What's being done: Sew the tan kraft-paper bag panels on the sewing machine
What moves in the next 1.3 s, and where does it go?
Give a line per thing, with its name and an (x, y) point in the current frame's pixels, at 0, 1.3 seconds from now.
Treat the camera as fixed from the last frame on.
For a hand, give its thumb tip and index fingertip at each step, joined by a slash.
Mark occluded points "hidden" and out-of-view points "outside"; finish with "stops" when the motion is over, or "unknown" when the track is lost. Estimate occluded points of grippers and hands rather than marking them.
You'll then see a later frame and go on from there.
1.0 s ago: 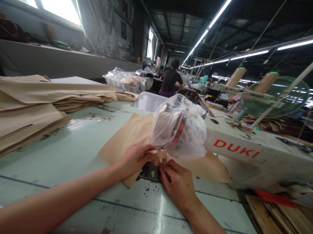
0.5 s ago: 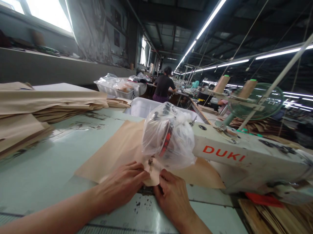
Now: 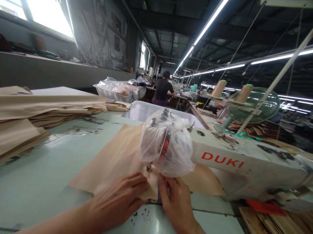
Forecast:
left hand: (144, 201)/(151, 193) (145, 211)/(152, 179)
right hand: (163, 183)/(156, 177) (161, 182)/(152, 171)

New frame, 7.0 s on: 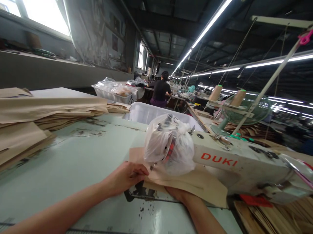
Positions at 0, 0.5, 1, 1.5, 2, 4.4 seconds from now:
left hand: (146, 177)/(148, 178) (145, 179)/(147, 181) (145, 190)/(151, 192) (144, 190)/(155, 178) (146, 192)/(154, 175) (149, 181)/(154, 179)

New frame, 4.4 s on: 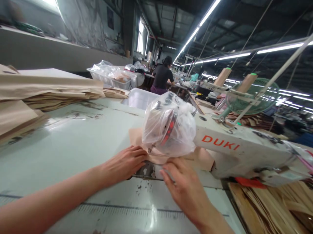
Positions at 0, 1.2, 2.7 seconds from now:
tan bag panel: (169, 158) (167, 152) (179, 206)
left hand: (146, 162)/(151, 160) (146, 162)/(151, 161) outside

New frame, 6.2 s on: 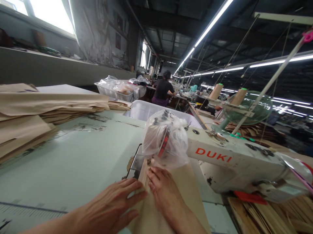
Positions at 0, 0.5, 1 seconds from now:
tan bag panel: (169, 192) (165, 204) (167, 191)
left hand: (135, 208)/(151, 198) (134, 211)/(147, 202) (129, 217)/(148, 202)
right hand: (152, 185)/(145, 172) (151, 168)/(151, 169) (153, 190)/(147, 180)

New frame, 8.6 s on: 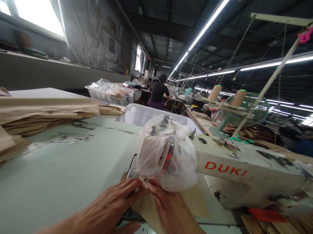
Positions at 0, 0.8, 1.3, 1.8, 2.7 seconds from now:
tan bag panel: (166, 194) (164, 196) (165, 193) (169, 199) (168, 213)
left hand: (134, 224)/(150, 187) (139, 220)/(152, 187) (142, 222)/(152, 189) (142, 221)/(153, 191) (133, 231)/(151, 193)
right hand: (157, 197)/(145, 184) (158, 194)/(151, 178) (156, 193)/(150, 179) (152, 171)/(150, 152) (153, 201)/(148, 179)

